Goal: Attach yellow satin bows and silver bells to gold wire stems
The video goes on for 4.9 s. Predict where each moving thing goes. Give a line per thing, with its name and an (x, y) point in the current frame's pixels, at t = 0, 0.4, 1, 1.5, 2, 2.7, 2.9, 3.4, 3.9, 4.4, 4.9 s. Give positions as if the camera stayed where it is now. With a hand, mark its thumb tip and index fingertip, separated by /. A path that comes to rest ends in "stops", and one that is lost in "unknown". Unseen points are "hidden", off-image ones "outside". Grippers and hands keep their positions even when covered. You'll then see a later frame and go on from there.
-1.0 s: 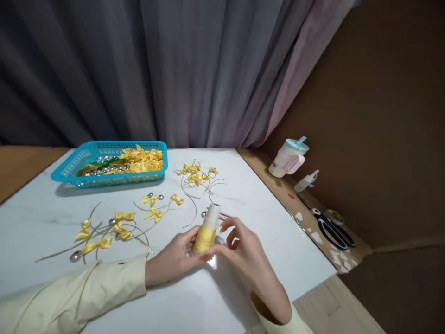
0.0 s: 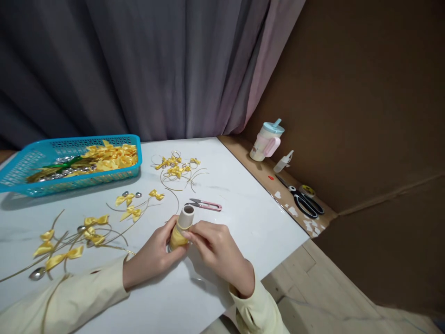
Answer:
yellow thread spool: (182, 228) (177, 232) (134, 320) (147, 294) (126, 285) stops
left hand: (188, 242)/(190, 231) (188, 242)/(189, 235) (143, 317)/(158, 287) (146, 307)/(155, 278) (114, 330)/(143, 241) (132, 226)/(137, 232) (131, 225)/(134, 237) (132, 230)/(131, 244) (133, 237)/(130, 250) (136, 248)/(128, 262) (94, 252)/(124, 231)
right hand: (190, 234)/(188, 247) (190, 240)/(185, 247) (138, 313)/(142, 317) (150, 209)/(143, 206) (137, 198)/(148, 198) (109, 216)/(119, 216) (108, 217)/(116, 220) (110, 220)/(116, 223) (144, 196)/(151, 188) (125, 236)/(142, 246) (240, 186)/(244, 199)

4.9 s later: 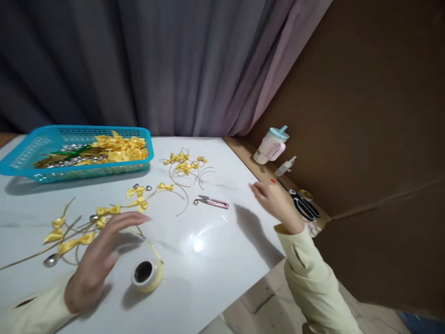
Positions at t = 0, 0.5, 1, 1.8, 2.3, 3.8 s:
yellow thread spool: (148, 275) (148, 275) (148, 276) (153, 237) (150, 232) (94, 189)
left hand: (120, 240)/(144, 222) (133, 304)/(142, 246) (152, 283)/(164, 244) (162, 255)/(162, 228) (159, 248)/(164, 229) (103, 173)/(117, 179)
right hand: (249, 186)/(251, 198) (292, 196)/(294, 194) (291, 198)/(294, 196) (165, 251)/(168, 248) (179, 218)/(194, 229) (154, 222)/(165, 236)

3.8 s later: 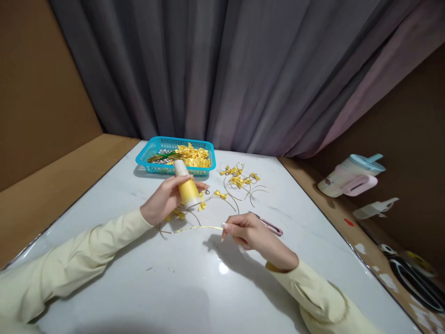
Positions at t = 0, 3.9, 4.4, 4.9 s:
yellow thread spool: (187, 185) (139, 172) (129, 168) (126, 170)
pink thread snips: (269, 226) (307, 242) (291, 212) (272, 178)
left hand: (194, 175)/(199, 181) (163, 169)/(158, 171) (156, 163)/(157, 160) (158, 168)/(149, 166)
right hand: (220, 223)/(224, 239) (301, 234)/(311, 253) unknown

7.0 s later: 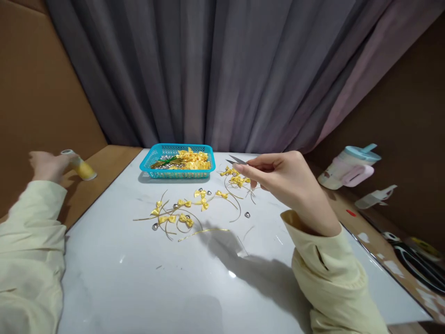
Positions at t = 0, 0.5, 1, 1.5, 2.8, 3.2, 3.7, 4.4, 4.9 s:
pink thread snips: hidden hidden hidden hidden (349, 165) (327, 206) (328, 217) stops
length of thin yellow thread: hidden hidden hidden hidden (246, 148) (244, 147) (240, 146) (236, 144) (224, 118)
right hand: (238, 164)/(248, 183) (241, 162)/(250, 178) (242, 163)/(252, 173) (242, 162)/(254, 174) (319, 162)/(321, 176) (308, 204)/(316, 212) (296, 193)/(299, 193) (240, 159)/(236, 170) (223, 150)/(220, 161)

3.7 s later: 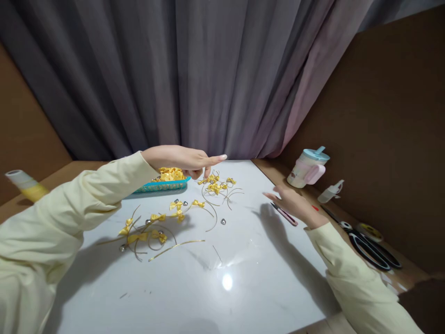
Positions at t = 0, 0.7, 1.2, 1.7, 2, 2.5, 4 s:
length of thin yellow thread: (199, 156) (196, 155) (178, 132) (170, 144) (169, 143) (180, 132) (154, 149)
left hand: (228, 161)/(209, 181) (204, 146)/(201, 147) (197, 103)/(202, 108) (140, 117)/(119, 113) (141, 120)/(126, 120) (147, 107)/(137, 100) (122, 90)/(93, 112)
right hand: (264, 195)/(267, 194) (200, 169)/(198, 179) (178, 161)/(179, 172) (211, 169)/(212, 177) (215, 182)/(219, 190) (214, 191)/(215, 198) (232, 196)/(239, 206)

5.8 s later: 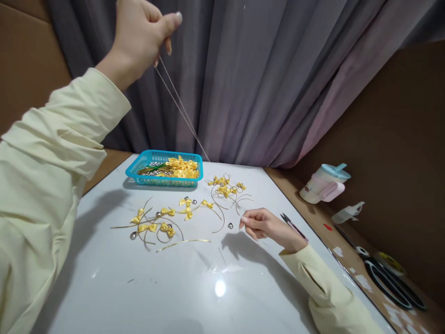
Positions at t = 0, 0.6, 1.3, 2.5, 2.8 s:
length of thin yellow thread: (193, 129) (202, 134) (224, 136) (211, 128) (202, 127)
left hand: (190, 13)/(176, 49) (247, 85)/(231, 103) (261, 90)/(248, 110) (252, 29)/(224, 66) (220, 16)/(202, 53)
right hand: (242, 218)/(240, 231) (227, 132)/(222, 125) (228, 115)/(226, 116) (223, 173)/(220, 181) (232, 192)/(228, 199)

